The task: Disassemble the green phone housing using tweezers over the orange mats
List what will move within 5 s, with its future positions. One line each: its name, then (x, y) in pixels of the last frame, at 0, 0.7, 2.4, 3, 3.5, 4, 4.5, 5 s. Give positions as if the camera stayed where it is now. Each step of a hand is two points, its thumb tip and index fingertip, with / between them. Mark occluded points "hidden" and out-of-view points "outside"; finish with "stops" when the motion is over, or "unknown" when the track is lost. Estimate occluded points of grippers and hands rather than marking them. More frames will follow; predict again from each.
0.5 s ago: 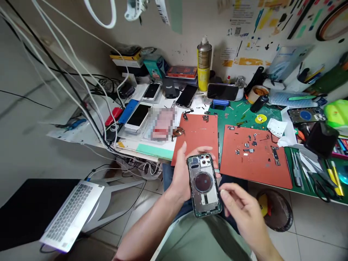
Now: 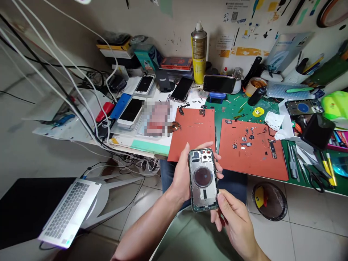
green phone housing: (203, 180) (199, 181) hidden hidden hidden (184, 146) (189, 141) (197, 145)
long silver tweezers: (302, 164) (302, 164) (302, 164) (302, 164) (303, 156) (310, 156) (222, 147) (215, 147)
right hand: (218, 194)/(211, 213) (211, 203)/(202, 211) (262, 173)/(254, 172) (299, 158)/(293, 158) (303, 163)/(301, 166) (300, 158)/(295, 157) (219, 153)/(221, 150) (210, 151)/(209, 148)

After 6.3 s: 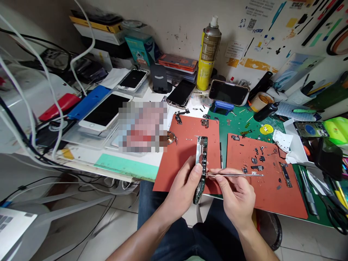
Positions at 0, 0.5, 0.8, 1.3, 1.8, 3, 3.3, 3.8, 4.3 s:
green phone housing: (200, 170) (201, 169) (197, 170) (196, 170) (189, 165) (199, 167) (201, 167) (199, 168) (197, 168)
long silver tweezers: (235, 175) (234, 170) (235, 168) (236, 167) (242, 141) (231, 173) (232, 173) (231, 164) (228, 163)
left hand: (199, 162)/(208, 160) (196, 163)/(207, 163) (191, 163)/(202, 165) (189, 161)/(203, 163) (179, 155)/(198, 155) (194, 163)/(200, 157) (196, 164)/(204, 156) (194, 163)/(203, 158) (192, 161)/(201, 162)
right hand: (219, 176)/(218, 175) (219, 172)/(218, 172) (218, 171)/(216, 174) (219, 171)/(217, 174) (224, 145)/(225, 149) (218, 173)/(215, 170) (217, 174)/(214, 170) (219, 166)/(217, 167) (218, 164)/(218, 167)

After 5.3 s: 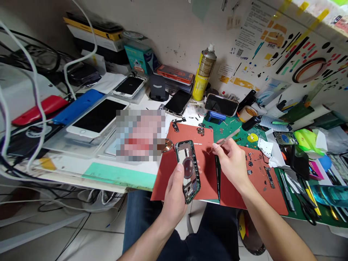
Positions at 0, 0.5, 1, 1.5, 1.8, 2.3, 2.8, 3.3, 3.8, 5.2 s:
green phone housing: (188, 170) (190, 172) (191, 173) (196, 173) (209, 215) (209, 199) (188, 217) (190, 217) (191, 217) (182, 204)
long silver tweezers: (226, 140) (235, 185) (231, 197) (303, 231) (251, 202) (240, 206) (244, 205) (228, 199) (225, 191) (223, 186)
left hand: (181, 161)/(190, 156) (181, 163)/(194, 164) (180, 163)/(194, 165) (188, 157)/(203, 161) (212, 179)/(227, 220) (205, 226)/(201, 189) (185, 196)/(192, 192) (195, 199)/(201, 188) (198, 200)/(202, 189) (180, 170)/(196, 196)
right hand: (215, 144)/(217, 147) (219, 182)/(218, 180) (214, 193)/(217, 186) (277, 218)/(279, 215) (251, 199)/(246, 210) (243, 200)/(233, 206) (236, 207)/(235, 204) (211, 201)/(211, 196) (211, 195)/(210, 194) (213, 186)/(212, 189)

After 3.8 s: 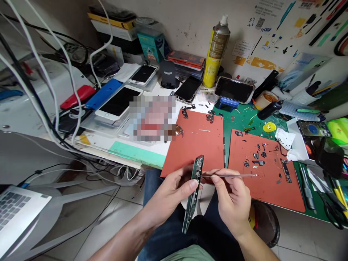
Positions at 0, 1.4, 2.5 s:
green phone housing: (193, 193) (185, 181) (184, 181)
long silver tweezers: (229, 175) (227, 170) (238, 165)
left hand: (199, 179)/(206, 171) (185, 151)/(200, 177) (184, 154)/(202, 168)
right hand: (214, 178)/(213, 176) (216, 169)/(216, 172) (223, 162)/(221, 163)

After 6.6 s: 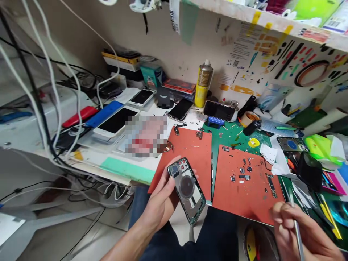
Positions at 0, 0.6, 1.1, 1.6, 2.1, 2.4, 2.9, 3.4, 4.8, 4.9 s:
green phone housing: (186, 190) (180, 183) (181, 183) (182, 182) (181, 181) (180, 181) (181, 181) (181, 181) (188, 202) (188, 203)
flat-handled metal blade tool: (296, 228) (208, 201) (207, 203) (204, 207) (202, 203) (201, 201) (197, 208) (197, 209) (206, 189) (206, 191)
left hand: (172, 174)/(175, 158) (174, 177)/(175, 159) (174, 182)/(174, 161) (176, 183)/(175, 162) (176, 182)/(174, 161) (176, 181)/(173, 160) (178, 185)/(175, 162) (179, 185)/(175, 162) (181, 198)/(185, 170) (182, 199)/(186, 172)
right hand: (277, 228)/(276, 213) (195, 190)/(191, 182) (196, 191)/(188, 183) (196, 191)/(186, 183) (196, 189)/(186, 184) (196, 190)/(187, 183) (194, 191)/(186, 185) (193, 191)/(185, 183) (200, 181)/(195, 188) (201, 184)/(195, 190)

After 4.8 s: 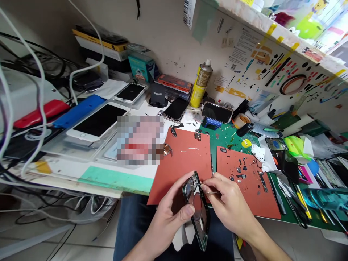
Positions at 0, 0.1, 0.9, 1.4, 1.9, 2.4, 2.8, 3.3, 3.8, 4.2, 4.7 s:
green phone housing: (196, 210) (196, 211) (183, 224) (177, 228) (178, 214) (179, 201) (179, 195) (181, 196) (180, 194) stops
flat-handled metal blade tool: (213, 193) (213, 196) hidden hidden (235, 200) (246, 221) (240, 197) (227, 222) (224, 218) (223, 218) (221, 225)
left hand: (190, 206)/(188, 176) (191, 207)/(189, 177) (170, 200)/(176, 184) (170, 193)/(182, 182) unknown
right hand: (206, 186)/(202, 194) (207, 189)/(201, 195) (213, 163)/(218, 171) (215, 157)/(221, 167) (213, 201)/(220, 218) (245, 203)/(236, 217) (239, 196)/(231, 196) (211, 206)/(200, 200) (210, 205)/(198, 199) (210, 204)/(199, 201) (210, 208)/(198, 204)

